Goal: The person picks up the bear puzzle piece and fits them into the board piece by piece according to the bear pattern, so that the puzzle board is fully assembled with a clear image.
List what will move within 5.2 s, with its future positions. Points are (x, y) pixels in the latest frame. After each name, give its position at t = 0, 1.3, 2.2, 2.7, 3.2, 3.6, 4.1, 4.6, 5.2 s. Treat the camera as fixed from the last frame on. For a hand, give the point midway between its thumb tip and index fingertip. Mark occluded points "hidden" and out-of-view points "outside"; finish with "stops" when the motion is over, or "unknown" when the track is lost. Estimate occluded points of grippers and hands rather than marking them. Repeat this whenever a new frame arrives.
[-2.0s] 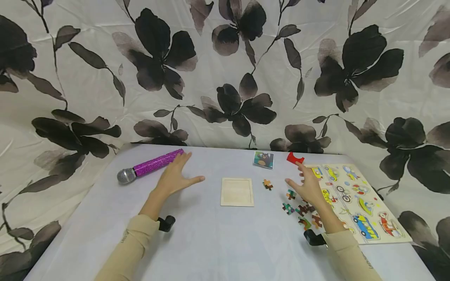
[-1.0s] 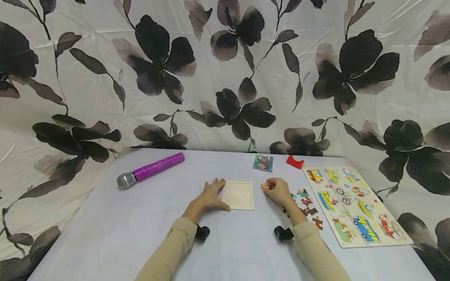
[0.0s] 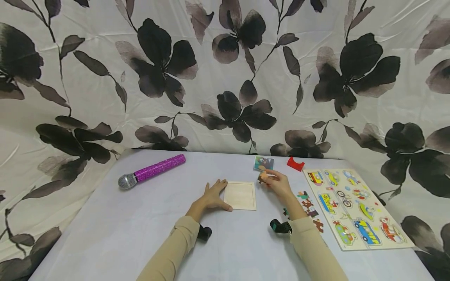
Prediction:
orange and brown puzzle piece: (262, 177) (242, 189) (241, 201) stops
teal and brown puzzle piece: (292, 200) (292, 200) (292, 200) (292, 200) (291, 200) (289, 191) (279, 174) (269, 170) (263, 167)
right hand: (258, 174) (235, 184) (235, 200) (267, 190) (285, 199) (284, 189) (273, 171) (264, 169) (259, 169)

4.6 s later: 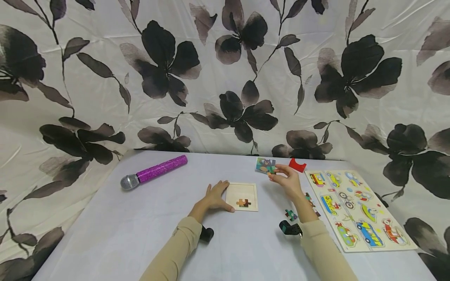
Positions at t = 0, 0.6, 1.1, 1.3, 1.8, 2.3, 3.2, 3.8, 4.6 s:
teal and brown puzzle piece: (271, 170) (265, 168) (261, 168) (258, 169) (256, 169) (249, 174) (233, 194) stops
right hand: (266, 170) (260, 170) (255, 167) (253, 169) (252, 168) (242, 173) (224, 195) (242, 183) (298, 197)

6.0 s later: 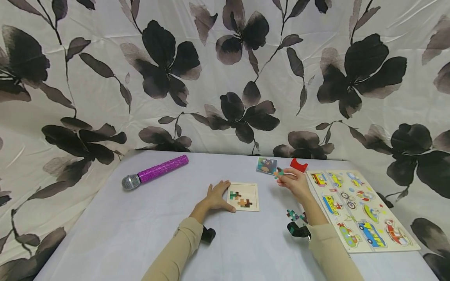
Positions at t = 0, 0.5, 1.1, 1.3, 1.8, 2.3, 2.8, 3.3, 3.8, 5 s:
teal and orange corner puzzle piece: (279, 174) (256, 183) (231, 193) (231, 192) (233, 189) (232, 198) stops
right hand: (272, 173) (247, 178) (225, 191) (226, 189) (228, 186) (226, 193) (226, 195) (226, 199) (234, 198) (237, 201)

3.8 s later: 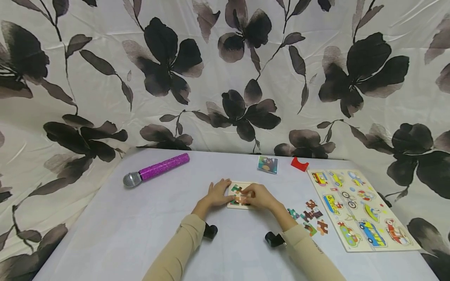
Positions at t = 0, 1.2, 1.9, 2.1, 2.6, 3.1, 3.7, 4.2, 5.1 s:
left hand: (227, 188) (230, 200) (231, 199) (231, 199) (230, 201) stops

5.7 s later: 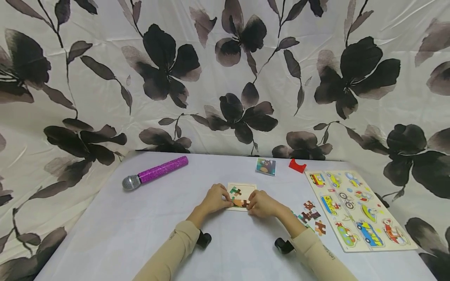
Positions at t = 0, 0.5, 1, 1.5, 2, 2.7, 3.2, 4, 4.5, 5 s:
teal and brown puzzle piece: (236, 191) (235, 191) (235, 191) (236, 190) (234, 187) (236, 183) (237, 179) (231, 192) (232, 194) (232, 195)
left hand: (225, 204) (224, 200) (225, 194) stops
right hand: (242, 209) (228, 186) (225, 189) (229, 189) (229, 182) (232, 179) (233, 176) (226, 190) stops

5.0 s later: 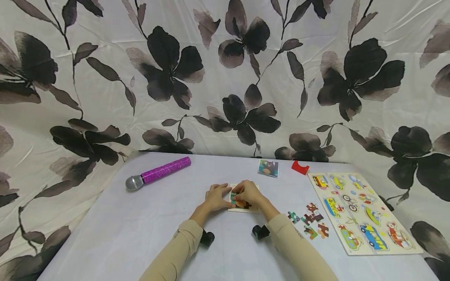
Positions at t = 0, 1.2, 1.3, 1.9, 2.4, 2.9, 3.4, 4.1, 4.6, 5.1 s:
right hand: (226, 194) (228, 195) (228, 194) (227, 194) (227, 193) (228, 195) (230, 192) (299, 196) (303, 206) (304, 204)

